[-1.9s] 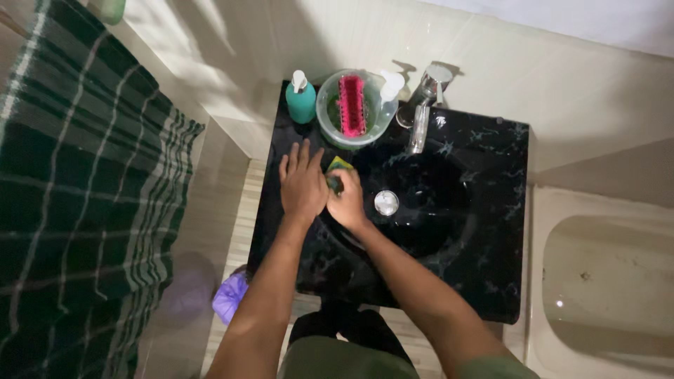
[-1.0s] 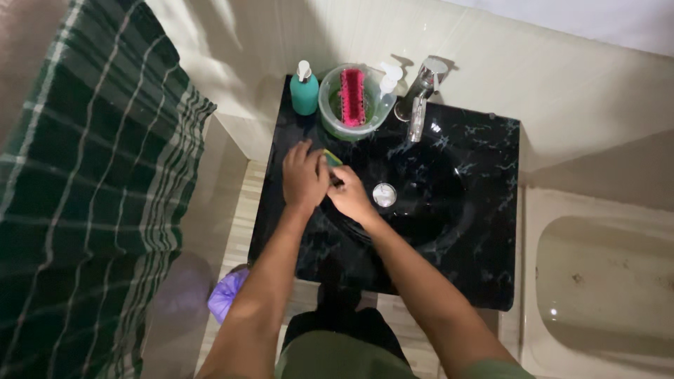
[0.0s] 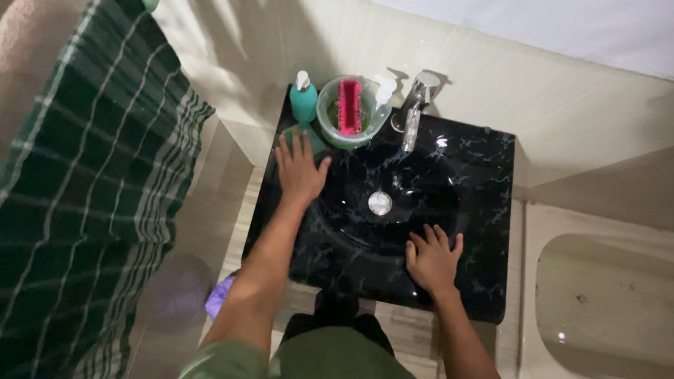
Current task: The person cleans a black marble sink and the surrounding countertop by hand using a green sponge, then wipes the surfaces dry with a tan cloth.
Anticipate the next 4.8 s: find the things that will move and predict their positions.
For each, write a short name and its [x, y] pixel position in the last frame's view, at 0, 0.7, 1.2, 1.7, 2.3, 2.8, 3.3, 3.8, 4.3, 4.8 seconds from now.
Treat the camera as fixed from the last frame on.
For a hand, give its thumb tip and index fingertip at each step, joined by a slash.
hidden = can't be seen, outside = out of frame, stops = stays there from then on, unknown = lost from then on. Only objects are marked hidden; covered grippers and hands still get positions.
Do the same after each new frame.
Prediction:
green and yellow sponge: [303, 141] [297, 147] [306, 194] [299, 152] [300, 222] [285, 182] [359, 260] [264, 245] [375, 266] [312, 242]
left hand: [328, 159]/[303, 132] [318, 169]/[296, 141] [315, 214]/[306, 192] [310, 171]/[308, 146] [316, 250]/[309, 220] [306, 204]/[293, 176] [370, 287]/[366, 256] [282, 256]/[267, 233] [380, 282]/[378, 254] [331, 264]/[314, 233]
right hand: [412, 244]/[413, 234] [355, 234]/[359, 222] [357, 230]/[362, 221] [356, 234]/[361, 226] [360, 234]/[362, 236] [376, 244]/[380, 246] [396, 262]/[399, 241] [406, 274]/[416, 251] stops

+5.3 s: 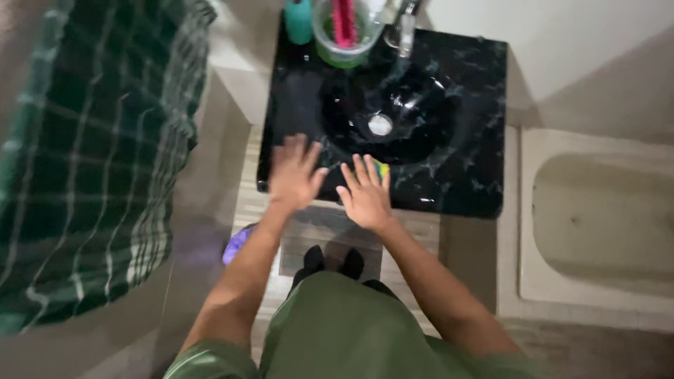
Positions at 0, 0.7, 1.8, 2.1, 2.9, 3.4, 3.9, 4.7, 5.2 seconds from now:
green and yellow sponge: [376, 171] [408, 172] [342, 160] [444, 143] [372, 134] [336, 130] [386, 86] [394, 119] [354, 137]
left hand: [322, 172]/[314, 145] [304, 161]/[290, 133] [324, 158]/[313, 130] [328, 156]/[318, 130] [326, 150]/[317, 128] [328, 124]/[318, 103] stops
right hand: [342, 189]/[345, 165] [370, 180]/[386, 160] [331, 173]/[333, 149] [431, 150]/[443, 130] [381, 148]/[386, 142] [340, 140]/[336, 124] [371, 105]/[389, 81] [401, 123]/[404, 115] [359, 139]/[356, 134]

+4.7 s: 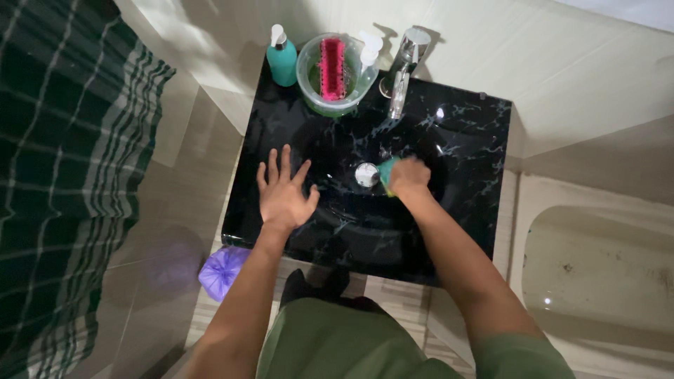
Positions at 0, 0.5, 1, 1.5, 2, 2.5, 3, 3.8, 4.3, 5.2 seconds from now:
green and yellow sponge: [390, 175] [342, 195] [404, 179] [320, 180] [363, 202] [333, 193] [425, 137] [394, 120] [313, 140] [334, 139]
right hand: [396, 181]/[401, 172] [346, 200]/[345, 191] [407, 204]/[407, 188] [326, 194]/[324, 179] [371, 212]/[367, 202] [337, 205]/[335, 193] [413, 142]/[422, 136] [389, 133]/[398, 117] [315, 155]/[313, 139] [333, 151]/[337, 132]

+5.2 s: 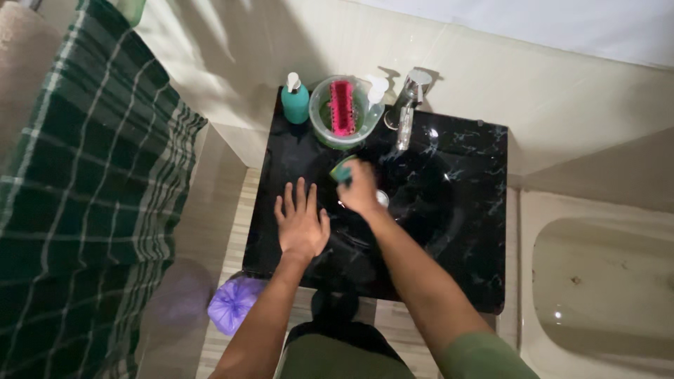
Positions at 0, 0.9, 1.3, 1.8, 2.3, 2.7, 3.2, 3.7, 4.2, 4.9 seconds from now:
green and yellow sponge: [343, 171] [328, 200] [363, 216] [431, 206] [348, 231] [431, 175] [379, 164] [360, 155] [375, 182] [395, 216]
left hand: [322, 213]/[312, 186] [312, 187]/[308, 165] [315, 188]/[308, 164] [315, 193]/[308, 167] [316, 194]/[308, 168] [322, 191]/[322, 169] [329, 188]/[330, 167] stops
right hand: [343, 181]/[346, 164] [326, 212]/[326, 198] [359, 226]/[362, 214] [428, 221]/[431, 210] [347, 240]/[349, 230] [427, 185]/[432, 175] [380, 172]/[383, 168] [354, 167]/[360, 153] [413, 221]/[416, 208] [390, 229]/[390, 208]

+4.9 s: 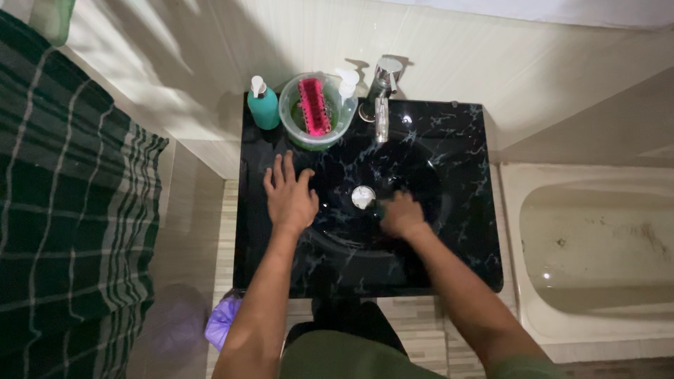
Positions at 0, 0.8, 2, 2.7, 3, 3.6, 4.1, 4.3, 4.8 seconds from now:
green and yellow sponge: [383, 208] [356, 145] [381, 147] [366, 155] [413, 174] [348, 233] [336, 219] [332, 213] [321, 201]
left hand: [313, 194]/[310, 174] [308, 186]/[306, 167] [311, 184]/[296, 154] [305, 189]/[294, 154] [306, 189]/[297, 153] [306, 192]/[297, 157] [356, 233]/[352, 218] [363, 242]/[351, 241] [317, 194]/[316, 182]
right hand: [381, 223]/[377, 201] [348, 157]/[360, 141] [377, 161]/[387, 142] [368, 152]/[372, 149] [417, 175]/[410, 169] [343, 244]/[351, 234] [342, 257]/[342, 239] [367, 249]/[371, 240] [403, 239]/[406, 227]

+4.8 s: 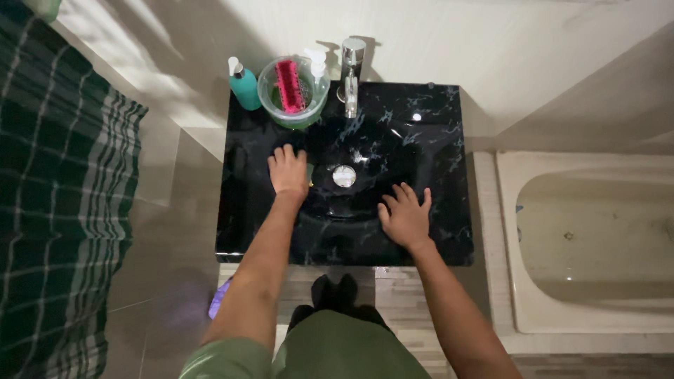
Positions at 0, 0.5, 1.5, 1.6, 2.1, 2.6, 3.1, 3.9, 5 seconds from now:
green and yellow sponge: [306, 175] [368, 212] [348, 207] [314, 190] [331, 195] [337, 193] [350, 198] [364, 187] [329, 135]
left hand: [302, 168]/[302, 157] [368, 216]/[368, 206] [355, 212]/[349, 205] [331, 203]/[318, 185] [349, 207]/[335, 189] [340, 204]/[343, 188] [360, 206]/[355, 190] [317, 193]/[308, 183] [313, 187]/[304, 180]
right hand: [382, 207]/[386, 197] [385, 206]/[387, 197] [385, 205]/[386, 195] [385, 205]/[386, 195] [385, 204]/[387, 195] [385, 205]/[387, 196] [384, 205]/[387, 196] [364, 201]/[358, 190] [333, 150]/[328, 134]

